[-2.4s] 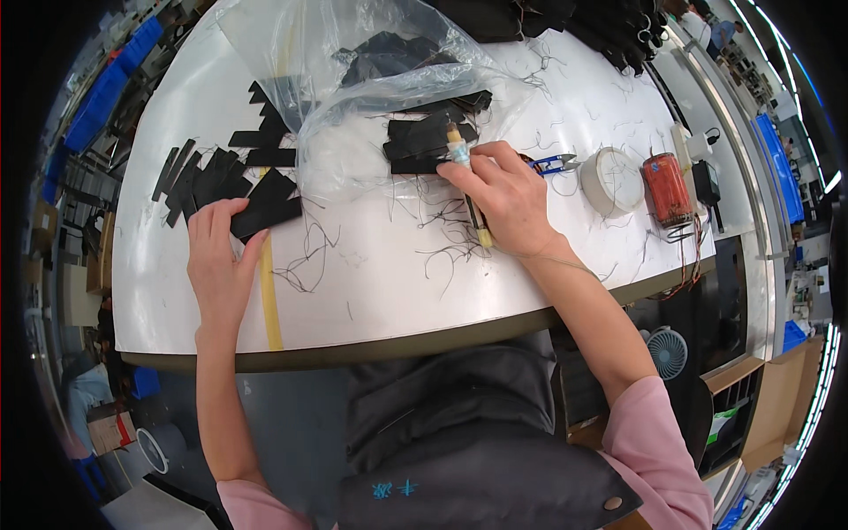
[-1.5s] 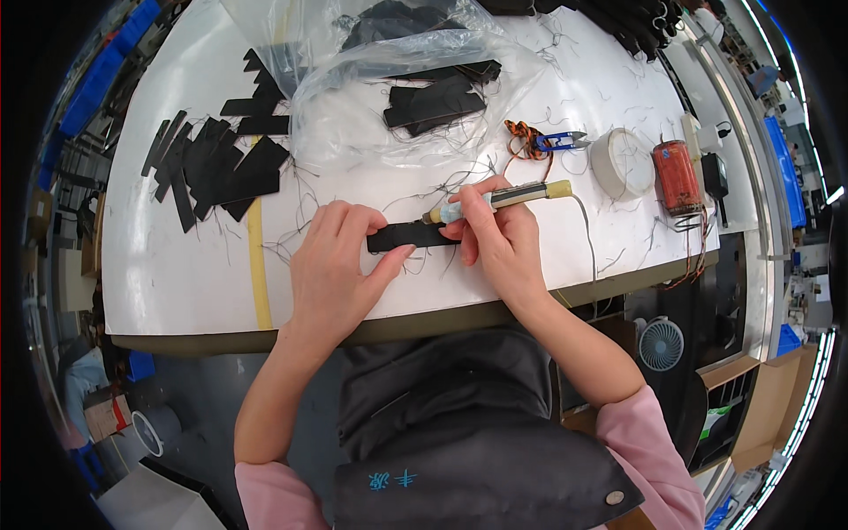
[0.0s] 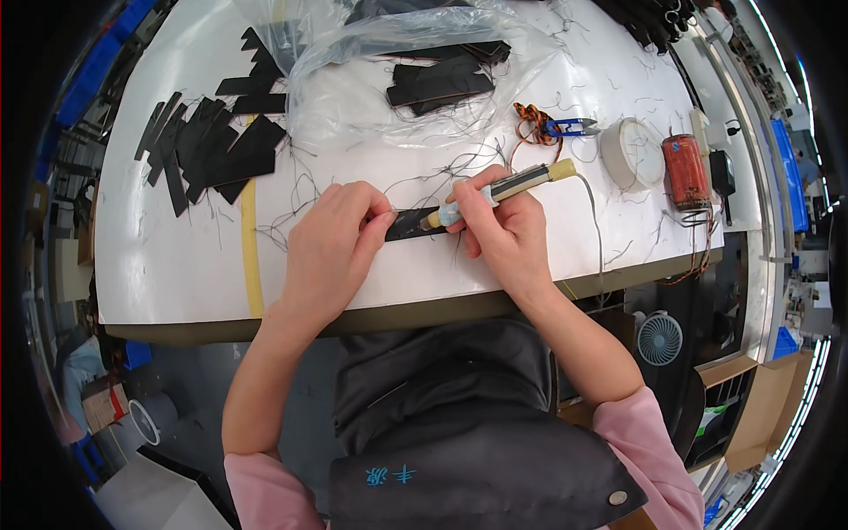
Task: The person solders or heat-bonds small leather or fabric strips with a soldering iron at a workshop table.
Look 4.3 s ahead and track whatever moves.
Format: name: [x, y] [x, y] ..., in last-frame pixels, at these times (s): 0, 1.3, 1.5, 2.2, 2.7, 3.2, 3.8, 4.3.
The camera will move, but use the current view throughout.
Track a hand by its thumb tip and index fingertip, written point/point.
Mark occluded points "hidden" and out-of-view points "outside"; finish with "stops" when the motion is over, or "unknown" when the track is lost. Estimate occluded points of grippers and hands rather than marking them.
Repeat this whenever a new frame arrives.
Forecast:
soldering iron with taped handle: [493, 193] [465, 194] [479, 189] [454, 203] [457, 198] [457, 197] [458, 192] [453, 197]
black stitched strip: [421, 223] [405, 222] [406, 220] [404, 219] [403, 216] [402, 216] [404, 224] [404, 225]
left hand: [379, 220]/[376, 216] [365, 222]/[353, 220] [364, 228]/[359, 224] [358, 229]/[360, 221] [351, 222]/[351, 222] [352, 214]/[353, 211] [366, 205]/[355, 205] [363, 204]/[355, 204]
right hand: [461, 184]/[454, 201] [428, 191]/[426, 205] [440, 183]/[437, 202] [411, 214]/[419, 226] [413, 206]/[418, 221] [413, 204]/[419, 221] [422, 192]/[421, 202] [412, 203]/[414, 211]

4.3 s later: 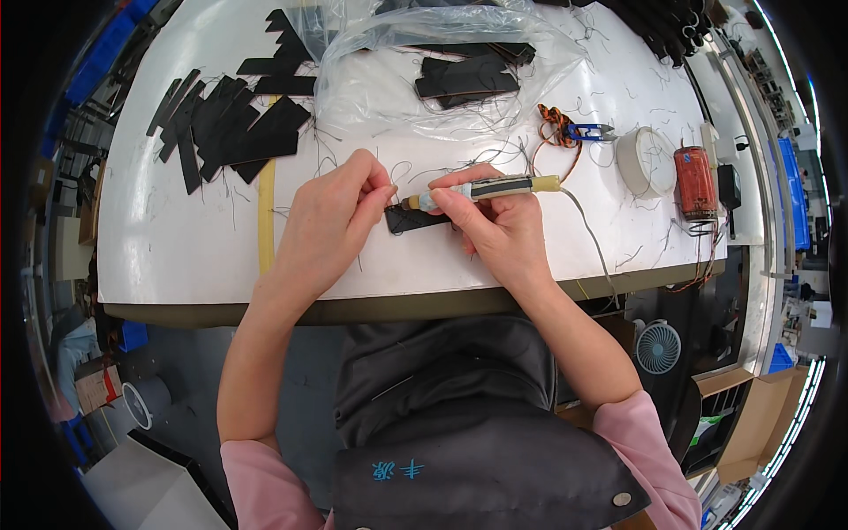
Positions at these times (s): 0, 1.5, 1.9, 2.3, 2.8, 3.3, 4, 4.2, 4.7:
soldering iron with taped handle: [477, 191] [494, 194] [495, 192] [491, 202] [495, 202] [470, 201] [467, 199] [466, 200] [545, 198]
black stitched strip: [427, 215] [424, 230] [422, 230] [419, 229] [419, 228] [412, 228] [418, 232] [417, 232] [420, 219]
left hand: [386, 191]/[377, 191] [348, 226]/[399, 205] [341, 225]/[392, 197] [365, 275]/[392, 246] [357, 279]/[388, 255] [356, 278]/[389, 256] [329, 247]/[371, 207] [329, 248]/[367, 208] [372, 277]/[391, 232]
right hand: [437, 193]/[437, 202] [455, 192]/[457, 197] [459, 189]/[459, 198] [449, 204]/[454, 218] [448, 200]/[450, 213] [427, 208]/[437, 222] [427, 205]/[431, 215] [423, 209]/[430, 218] [531, 185]/[520, 177]

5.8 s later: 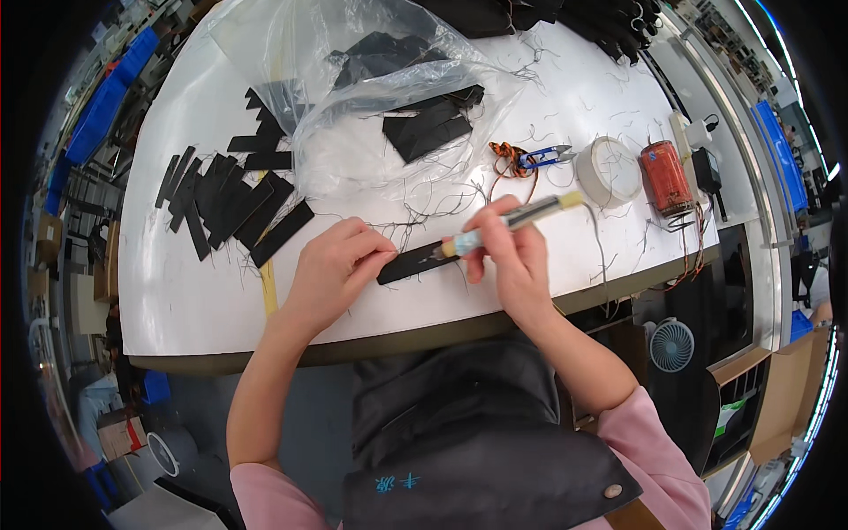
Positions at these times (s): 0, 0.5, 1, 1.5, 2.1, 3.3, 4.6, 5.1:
soldering iron with taped handle: [502, 224] [472, 224] [463, 232] [450, 224] [440, 227] [442, 232] [472, 226] [467, 229]
black stitched strip: [419, 260] [412, 266] [410, 267] [401, 257] [402, 259] [400, 261] [416, 259] [414, 260]
left hand: [385, 259]/[385, 256] [377, 258]/[371, 257] [370, 247]/[368, 254] [358, 239]/[359, 248] [356, 235]/[354, 245] [363, 266]/[358, 265] [389, 263]/[383, 260] [389, 262]/[382, 261]
right hand: [484, 214]/[471, 228] [444, 224]/[440, 234] [428, 238]/[433, 247] [414, 228]/[416, 234] [407, 235]/[409, 237] [407, 243]/[414, 247] [442, 223]/[443, 236] [433, 233]/[440, 245]

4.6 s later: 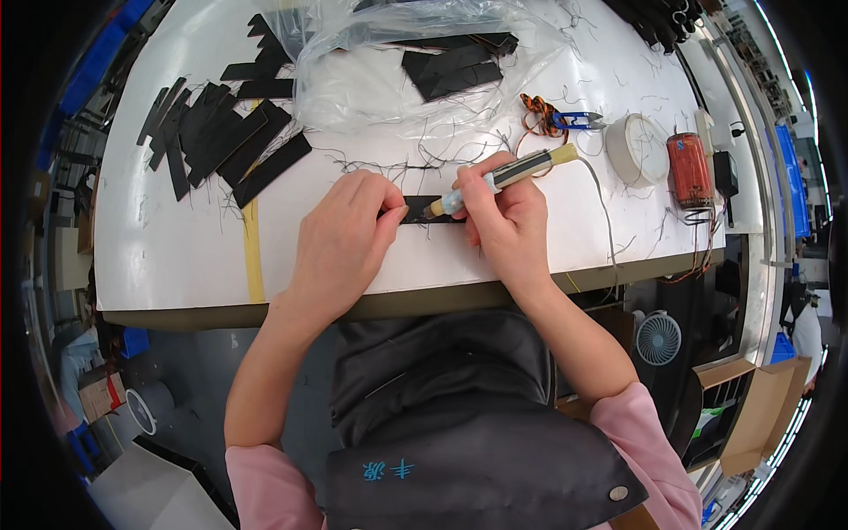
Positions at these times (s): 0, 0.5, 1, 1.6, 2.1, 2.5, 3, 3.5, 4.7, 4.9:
soldering iron with taped handle: [497, 179] [490, 182] [508, 177] [511, 177] [480, 188] [477, 188] [479, 195] [478, 197] [457, 187] [448, 190]
black stitched strip: [427, 209] [424, 210] [423, 210] [417, 228] [412, 228] [409, 229] [408, 229] [406, 229] [399, 234] [400, 236]
left hand: [394, 211]/[388, 207] [395, 210]/[386, 207] [377, 194]/[366, 184] [376, 246]/[383, 211] [355, 249]/[376, 203] [358, 252]/[369, 207] [371, 253]/[370, 247] [368, 269]/[369, 261] [343, 277]/[349, 237] [342, 273]/[350, 226]
right hand: [464, 171]/[461, 186] [450, 181]/[455, 196] [477, 167]/[473, 182] [499, 156]/[479, 178] [440, 186]/[441, 193] [436, 191]/[438, 196] [437, 198]/[442, 210] [433, 200]/[440, 210] [418, 189]/[418, 200] [409, 196]/[412, 207]

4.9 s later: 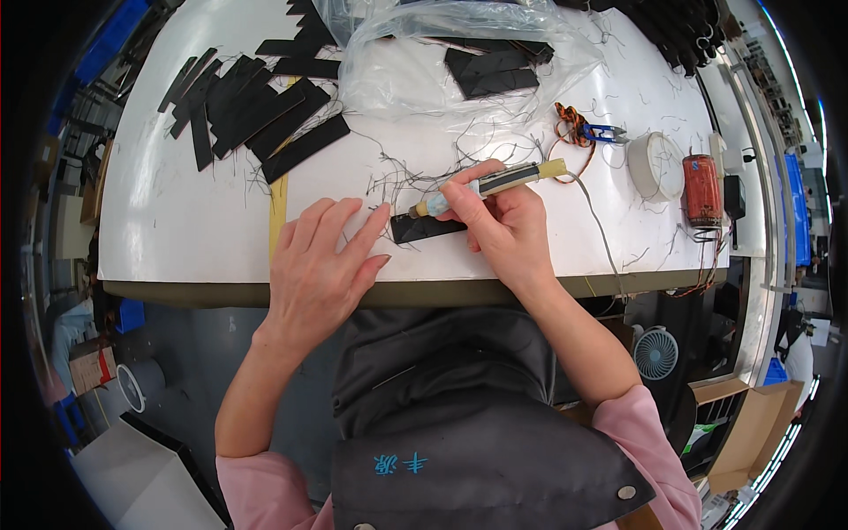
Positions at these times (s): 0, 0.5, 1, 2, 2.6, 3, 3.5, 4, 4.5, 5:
soldering iron with taped handle: [485, 185] [481, 189] [486, 185] [482, 195] [518, 183] [512, 185] [524, 184] [623, 209] [625, 208] [551, 189]
black stitched strip: [433, 225] [433, 224] [434, 223] [429, 222] [440, 219] [440, 219] [429, 217] [389, 192] [347, 167] [304, 143]
black stitched strip: hidden hidden hidden hidden hidden hidden hidden hidden [486, 70] [463, 223]
left hand: [368, 258]/[383, 211] [366, 257]/[375, 210] [358, 254]/[361, 208] [391, 291]/[405, 253] [383, 223]/[401, 193] [405, 202]/[394, 194] [392, 218]/[379, 200] [352, 104]/[352, 87] [455, 83]/[450, 71] [425, 229]/[426, 189]
right hand: [448, 187]/[447, 198] [438, 198]/[440, 203] [444, 189]/[445, 196] [441, 198]/[449, 208] [495, 168]/[486, 186] [479, 176]/[475, 191] [506, 168]/[493, 191] [626, 193]/[609, 199] [628, 192]/[608, 199] [541, 173]/[518, 191]

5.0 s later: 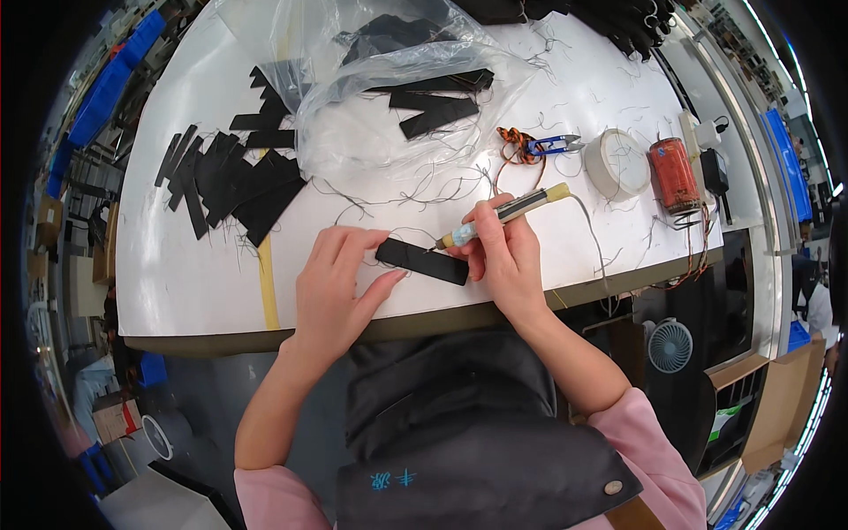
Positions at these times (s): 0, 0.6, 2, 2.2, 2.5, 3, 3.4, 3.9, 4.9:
soldering iron with taped handle: [500, 215] [497, 215] [486, 219] [487, 218] [485, 218] [487, 218] [486, 219] [464, 223] [481, 215]
left hand: [392, 271]/[384, 237] [393, 244]/[386, 242] [365, 206]/[361, 215] [364, 204]/[360, 214] [363, 204]/[356, 214] [359, 204]/[354, 212] [359, 204]/[354, 213] [359, 203]/[354, 212] [339, 214]/[323, 203]
right hand: [485, 202]/[470, 222] [477, 206]/[467, 224] [457, 218]/[456, 226] [461, 215]/[455, 225] [456, 218]/[454, 225] [460, 216]/[456, 223] [459, 215]/[456, 221] [431, 224]/[432, 225] [459, 210]/[449, 217]

